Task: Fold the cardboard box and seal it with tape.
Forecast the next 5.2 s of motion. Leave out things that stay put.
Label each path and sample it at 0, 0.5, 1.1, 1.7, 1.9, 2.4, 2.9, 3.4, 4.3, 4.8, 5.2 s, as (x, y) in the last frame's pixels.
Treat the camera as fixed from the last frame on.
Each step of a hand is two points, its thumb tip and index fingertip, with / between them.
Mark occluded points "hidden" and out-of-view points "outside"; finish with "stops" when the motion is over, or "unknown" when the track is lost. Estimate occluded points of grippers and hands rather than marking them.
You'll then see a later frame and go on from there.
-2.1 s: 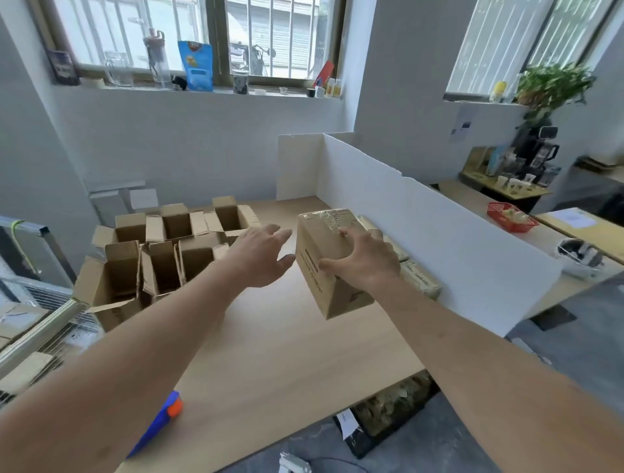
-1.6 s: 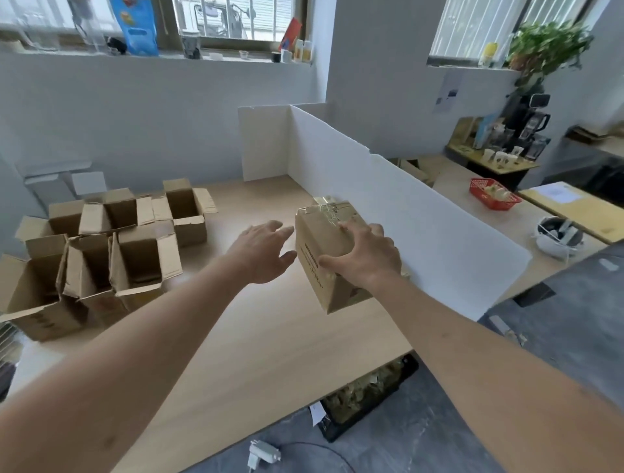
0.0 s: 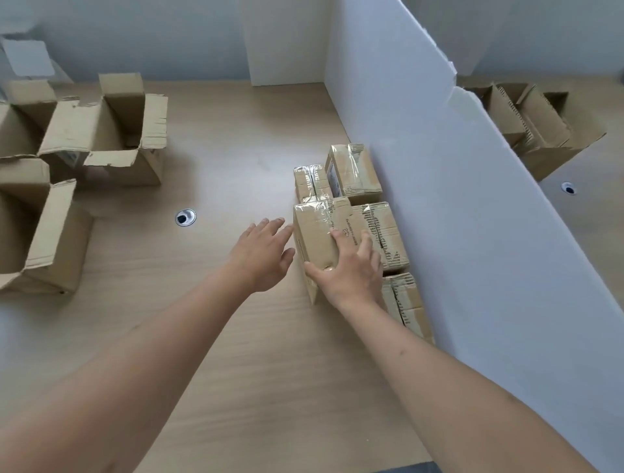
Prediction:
cardboard box with white label: (37, 232) (37, 232) (37, 232) (37, 232) (37, 232) (37, 232) (37, 232) (37, 232) outside outside outside
left hand: (292, 248)/(288, 222) (286, 249)/(285, 228) (247, 257)/(250, 228) (88, 333)/(88, 286) (1, 387)/outside outside outside outside outside outside outside
right hand: (305, 264)/(334, 233) (301, 248)/(333, 227) (273, 245)/(294, 222) (107, 315)/(132, 263) (21, 372)/(50, 311) outside outside outside outside (1, 427)/(15, 419) (23, 413)/outside

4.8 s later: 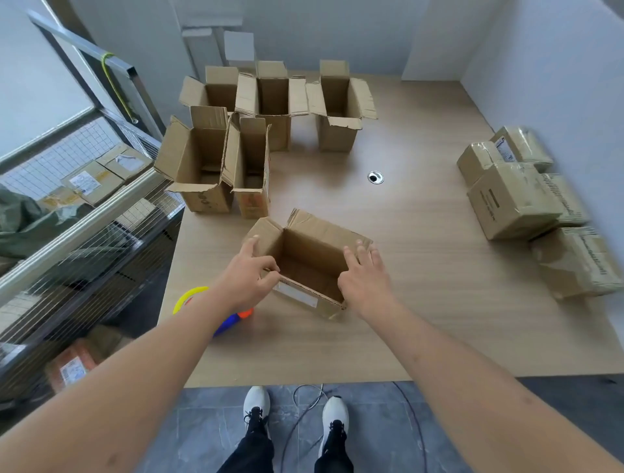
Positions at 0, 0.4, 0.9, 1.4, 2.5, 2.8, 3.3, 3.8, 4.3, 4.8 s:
cardboard box with white label: (307, 265) (315, 269) (313, 276) (300, 272) (298, 280) (307, 285) (317, 284) stops
blue and orange tape dispenser: (212, 312) (212, 312) (212, 312) (213, 309) (265, 256) (278, 262) stops
left hand: (278, 275)/(279, 279) (295, 283)/(299, 262) (301, 270)/(257, 227) (237, 282)/(219, 264) (261, 283)/(288, 238) (268, 289)/(309, 252) (268, 291)/(307, 254) (300, 283)/(304, 251) (302, 282)/(307, 251) (301, 282)/(309, 249)
right hand: (348, 287)/(345, 287) (363, 279)/(354, 221) (329, 255)/(333, 242) (323, 267)/(322, 246) (327, 270)/(321, 249) (330, 270)/(325, 250) (323, 266)/(314, 260) (327, 265)/(320, 264) (367, 274)/(369, 279) (358, 272)/(358, 274)

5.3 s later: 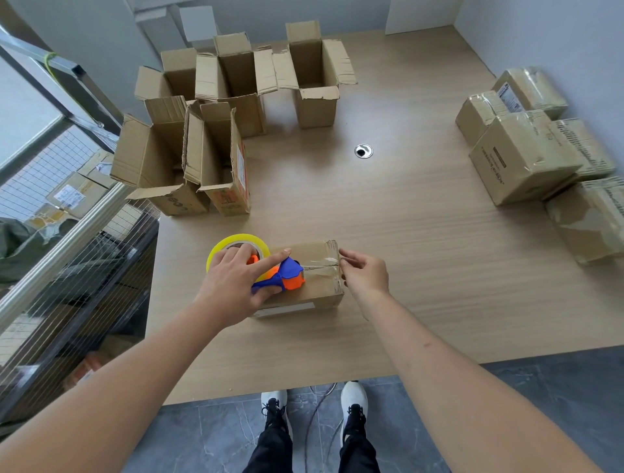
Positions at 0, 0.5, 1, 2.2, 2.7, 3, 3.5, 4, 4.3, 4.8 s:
cardboard box with white label: (300, 279) (295, 279) (288, 281) (280, 277) (278, 279) (279, 277) (277, 275) (279, 277) (280, 278) (270, 268)
blue and orange tape dispenser: (254, 266) (254, 268) (268, 280) (173, 294) (182, 299) (188, 304) (176, 311) (196, 307) (178, 308) (166, 296)
left hand: (279, 284)/(285, 247) (279, 286)/(284, 248) (280, 276)/(297, 244) (191, 280)/(214, 262) (202, 282)/(222, 264) (205, 290)/(222, 269) (194, 294)/(211, 274) (220, 282)/(238, 272) (199, 287)/(214, 268) (171, 306)/(179, 262)
right hand: (341, 263)/(340, 252) (349, 259)/(344, 242) (335, 246)/(343, 236) (331, 246)/(335, 241) (328, 251)/(326, 232) (249, 267)/(280, 236) (239, 277)/(277, 235) (233, 284)/(267, 238) (238, 294)/(260, 246) (286, 316)/(247, 286)

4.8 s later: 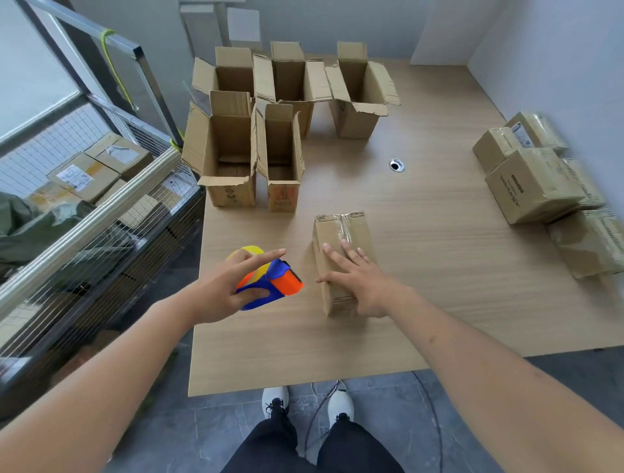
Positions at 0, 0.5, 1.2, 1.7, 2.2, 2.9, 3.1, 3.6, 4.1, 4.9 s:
cardboard box with white label: (344, 261) (357, 267) (357, 267) (357, 267) (357, 267) (357, 267) (357, 265) (350, 263) stops
blue and orange tape dispenser: (264, 279) (317, 295) (347, 322) (328, 333) (295, 325) (301, 323) (304, 322) (288, 325) (266, 324) (264, 290)
left hand: (265, 290)/(281, 248) (316, 313)/(333, 257) (345, 328)/(369, 280) (334, 318)/(357, 290) (307, 308)/(327, 288) (312, 303)/(328, 280) (315, 303)/(331, 282) (294, 309)/(310, 288) (284, 298)/(290, 285) (271, 277)/(286, 248)
right hand: (354, 307)/(318, 277) (349, 286)/(339, 278) (372, 296)/(368, 296) (378, 296)/(380, 302) (389, 291)/(393, 296) (405, 284)/(393, 273) (349, 298)/(349, 264) (342, 307)/(337, 273) (335, 304)/(332, 274) (344, 287)/(332, 247)

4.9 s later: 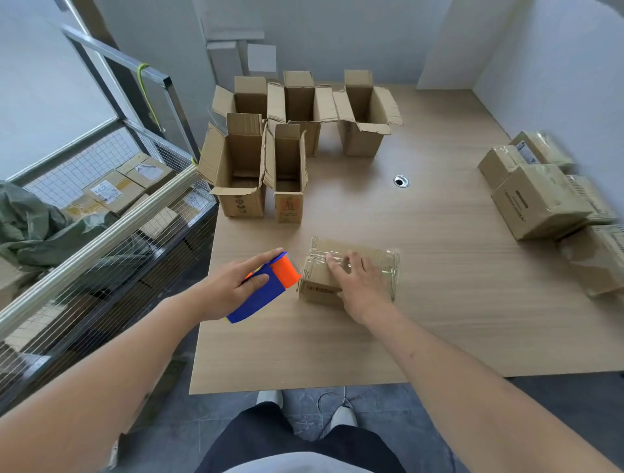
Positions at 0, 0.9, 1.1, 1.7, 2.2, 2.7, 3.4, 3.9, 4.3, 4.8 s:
cardboard box with white label: (349, 273) (315, 266) (318, 265) (318, 265) (318, 265) (318, 265) (314, 260) stops
blue and orange tape dispenser: (261, 287) (265, 290) (270, 293) (283, 319) (251, 314) (260, 308) (253, 318) (258, 323) (245, 310) (247, 301)
left hand: (268, 275)/(283, 249) (263, 300)/(286, 266) (267, 304)/(290, 268) (287, 309)/(306, 278) (267, 298)/(284, 278) (274, 293)/(287, 276) (258, 307)/(274, 285) (268, 303)/(280, 289) (256, 292)/(262, 274) (269, 306)/(271, 279)
right hand: (342, 292)/(331, 253) (324, 295)/(307, 274) (302, 275)/(297, 280) (332, 286)/(332, 292) (362, 285)/(364, 294) (356, 282)/(351, 288) (303, 304)/(298, 273) (301, 299)/(293, 270) (295, 295)/(291, 273) (298, 289)/(296, 271)

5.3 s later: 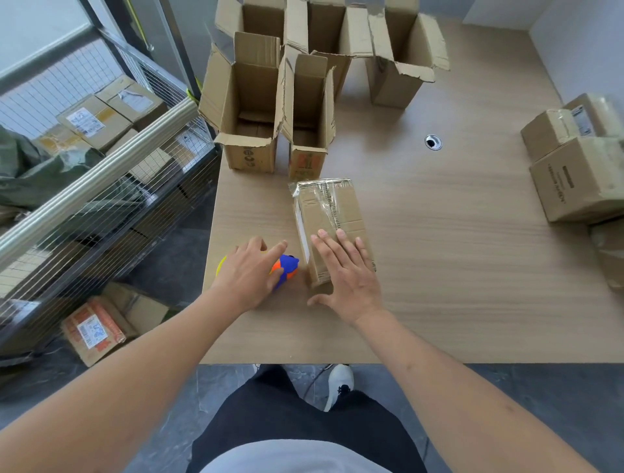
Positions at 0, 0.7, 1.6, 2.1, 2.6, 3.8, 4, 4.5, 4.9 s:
cardboard box with white label: (333, 232) (335, 229) (359, 233) (357, 233) (356, 232) (383, 256) (384, 253) stops
left hand: (280, 266)/(282, 239) (328, 284)/(327, 257) (359, 286)/(358, 250) (355, 286)/(355, 249) (350, 285)/(353, 246) (372, 278)/(377, 247) (379, 296)/(375, 247) (372, 292)/(374, 249) (353, 299)/(378, 250)
right hand: (309, 307)/(318, 237) (354, 275)/(351, 273) (397, 277)/(399, 267) (390, 273)/(400, 241) (394, 268)/(386, 231) (418, 252)/(395, 229) (417, 246)/(392, 225) (409, 272)/(395, 221) (370, 289)/(401, 226)

